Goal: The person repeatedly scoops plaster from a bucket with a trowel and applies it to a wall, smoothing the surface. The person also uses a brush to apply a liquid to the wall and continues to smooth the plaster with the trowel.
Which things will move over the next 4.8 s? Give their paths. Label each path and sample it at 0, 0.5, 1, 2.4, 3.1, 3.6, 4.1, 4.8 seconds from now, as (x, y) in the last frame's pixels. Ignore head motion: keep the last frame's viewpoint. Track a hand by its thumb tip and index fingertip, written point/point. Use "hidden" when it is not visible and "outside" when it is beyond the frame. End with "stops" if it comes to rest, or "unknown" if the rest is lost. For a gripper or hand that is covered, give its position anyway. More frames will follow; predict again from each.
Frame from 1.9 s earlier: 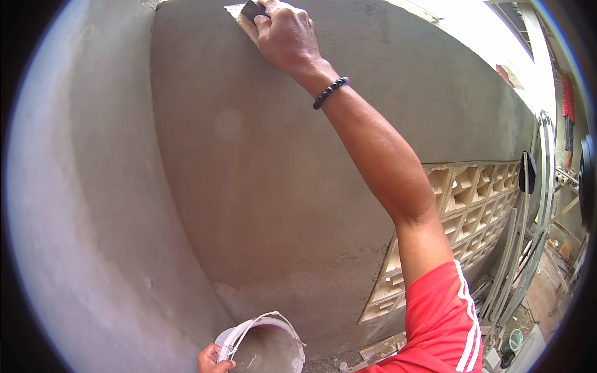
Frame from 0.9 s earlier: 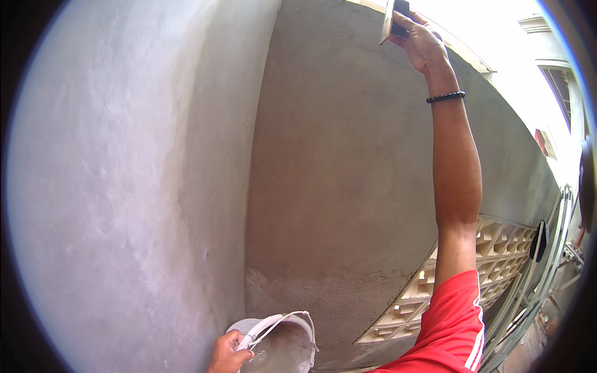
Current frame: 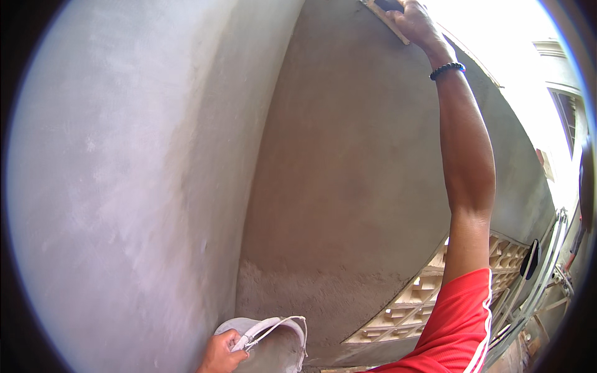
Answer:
white plastic plaster bucket: (263, 348) (259, 347) (260, 346) (276, 351) (304, 348) (309, 347) (296, 347) (271, 346)
small rectangular trowel with dark handle: (386, 14) (389, 6) (392, 21) (451, 47) (474, 84) (481, 84) (348, 72) (303, 47)
left hand: (249, 355)/(241, 348) (247, 352)/(237, 346) (247, 352)/(238, 345) (253, 354)/(252, 344) (274, 355)/(278, 337) (281, 357)/(279, 339) (272, 354)/(271, 339) (255, 356)/(253, 346)
right hand: (395, 16)/(391, 2) (383, 4)/outside (397, 27)/(392, 11) (464, 49)/(457, 34) (479, 90)/(479, 77) (482, 80)/(485, 78) (357, 78)/(360, 72) (315, 45)/(310, 40)

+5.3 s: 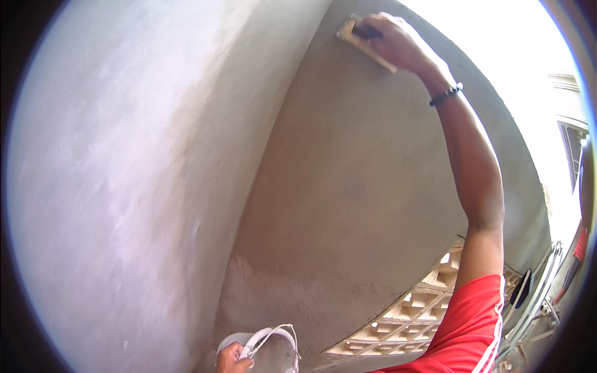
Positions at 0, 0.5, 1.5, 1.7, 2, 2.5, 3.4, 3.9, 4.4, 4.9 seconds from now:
white plastic plaster bucket: (262, 354) (260, 358) (254, 363) (257, 361) (260, 357) (256, 361) (274, 355) (274, 354) (268, 356) (263, 358)
small rectangular trowel with dark handle: (364, 40) (369, 28) (395, 19) (387, 19) (387, 33) (400, 24) (459, 78) (525, 178) (451, 65) (462, 53)
left hand: (248, 356)/(243, 347) (246, 361)/(243, 351) (244, 365)/(242, 356) (244, 366)/(243, 358) (248, 364)/(244, 351) (245, 366)/(243, 357) (249, 364)/(248, 351) (249, 365)/(243, 349) (240, 369)/(239, 352) (237, 367)/(236, 352)
right hand: (370, 47)/(361, 32) (372, 30)/(368, 17) (386, 15)/(378, 6) (376, 15)/(368, 8) (368, 9)/(361, 1) (393, 20)/(386, 8) (470, 80)/(466, 64) (525, 173)/(527, 170) (458, 58)/(461, 64) (458, 57)/(455, 46)

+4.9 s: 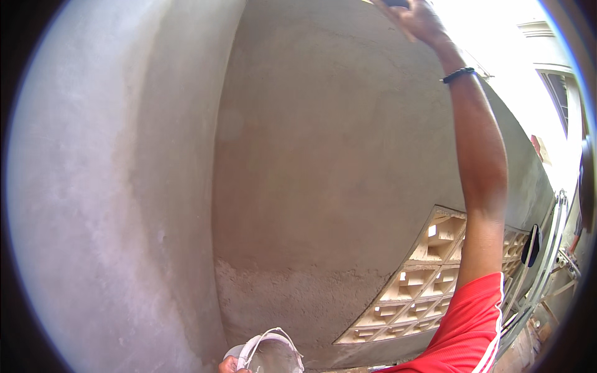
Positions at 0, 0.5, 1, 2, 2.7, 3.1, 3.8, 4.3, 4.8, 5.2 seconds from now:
white plastic plaster bucket: (267, 356) (270, 359) (275, 364) outside outside outside outside outside outside outside
small rectangular trowel with dark handle: (394, 11) (423, 54) (329, 234) outside (361, 369) (351, 372) outside outside outside outside
left hand: (243, 368)/(240, 354) (249, 367)/(247, 355) outside/(251, 359) outside outside/(345, 372) outside/(352, 372) outside outside/(340, 370) outside outside
right hand: (388, 16)/(385, 7) (422, 65)/(422, 49) (342, 243)/(337, 230) outside (367, 367)/(364, 359) (359, 369)/(356, 361) outside outside outside outside

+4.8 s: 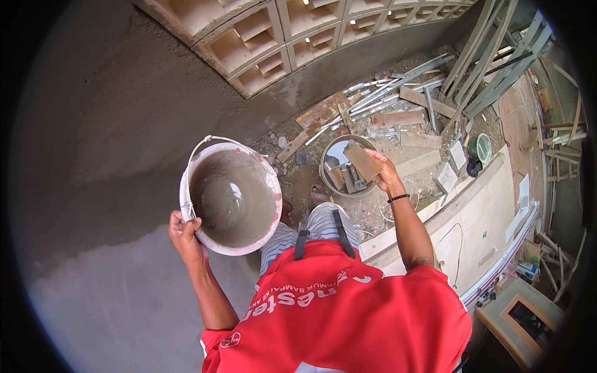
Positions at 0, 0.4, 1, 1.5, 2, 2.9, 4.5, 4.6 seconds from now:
white plastic plaster bucket: (231, 199) (240, 199) (244, 199) (235, 214) (153, 244) (133, 235) (139, 220) (139, 220)
small rectangular trowel with dark handle: (362, 161) (344, 175) (344, 164) (344, 146) hidden hidden hidden hidden
left hand: (197, 220)/(188, 219) (211, 224)/(203, 223) (216, 223)/(208, 221) (209, 238)/(200, 238) (147, 265)/(139, 264) (131, 264)/(122, 250) (135, 249)/(128, 236) (136, 249)/(128, 237)
right hand: (369, 156)/(363, 152) (346, 166)/(345, 165) (349, 163)/(346, 159) (355, 135)/(341, 125) unknown

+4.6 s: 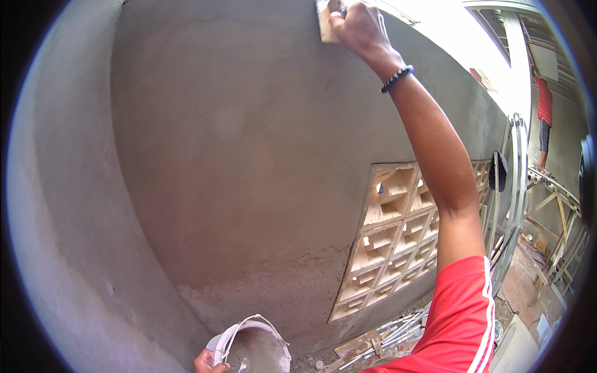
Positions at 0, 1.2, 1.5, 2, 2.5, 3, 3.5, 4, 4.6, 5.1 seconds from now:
white plastic plaster bucket: (250, 349) (252, 353) (247, 356) (238, 362) (231, 363) (230, 364) (230, 365) (233, 365) (234, 367) (233, 371)
small rectangular trowel with dark handle: (329, 19) (346, 60) (330, 76) (250, 114) (260, 120) (244, 112) (252, 99) (273, 78) (242, 99) (219, 83)
left hand: (225, 366)/(219, 353) (229, 367)/(222, 357) (227, 367)/(218, 362) (222, 372)/(212, 367) (214, 372)/(205, 366) (215, 372)/(207, 366) (218, 372)/(209, 366) outside/(210, 361) outside/(212, 369) outside/(212, 370)
right hand: (337, 17)/(341, 12) (358, 55)/(358, 37) (341, 73)/(335, 49) (260, 105)/(257, 79) (270, 105)/(267, 79) (251, 85)/(249, 61) (264, 82)/(263, 59) (277, 57)/(280, 45) (247, 80)/(246, 53) (230, 81)/(231, 52)

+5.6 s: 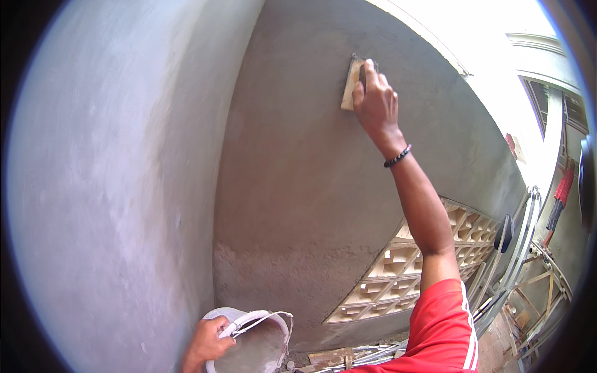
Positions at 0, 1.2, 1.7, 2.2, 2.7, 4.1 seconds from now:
small rectangular trowel with dark handle: (357, 84) (330, 77) (341, 84) (313, 109) (369, 24) (443, 69)
right hand: (364, 83)/(373, 60) (340, 69)/(345, 46) (348, 76)/(351, 52) (327, 98)/(329, 69) (372, 29)/(374, 13) (437, 64)/(447, 62)

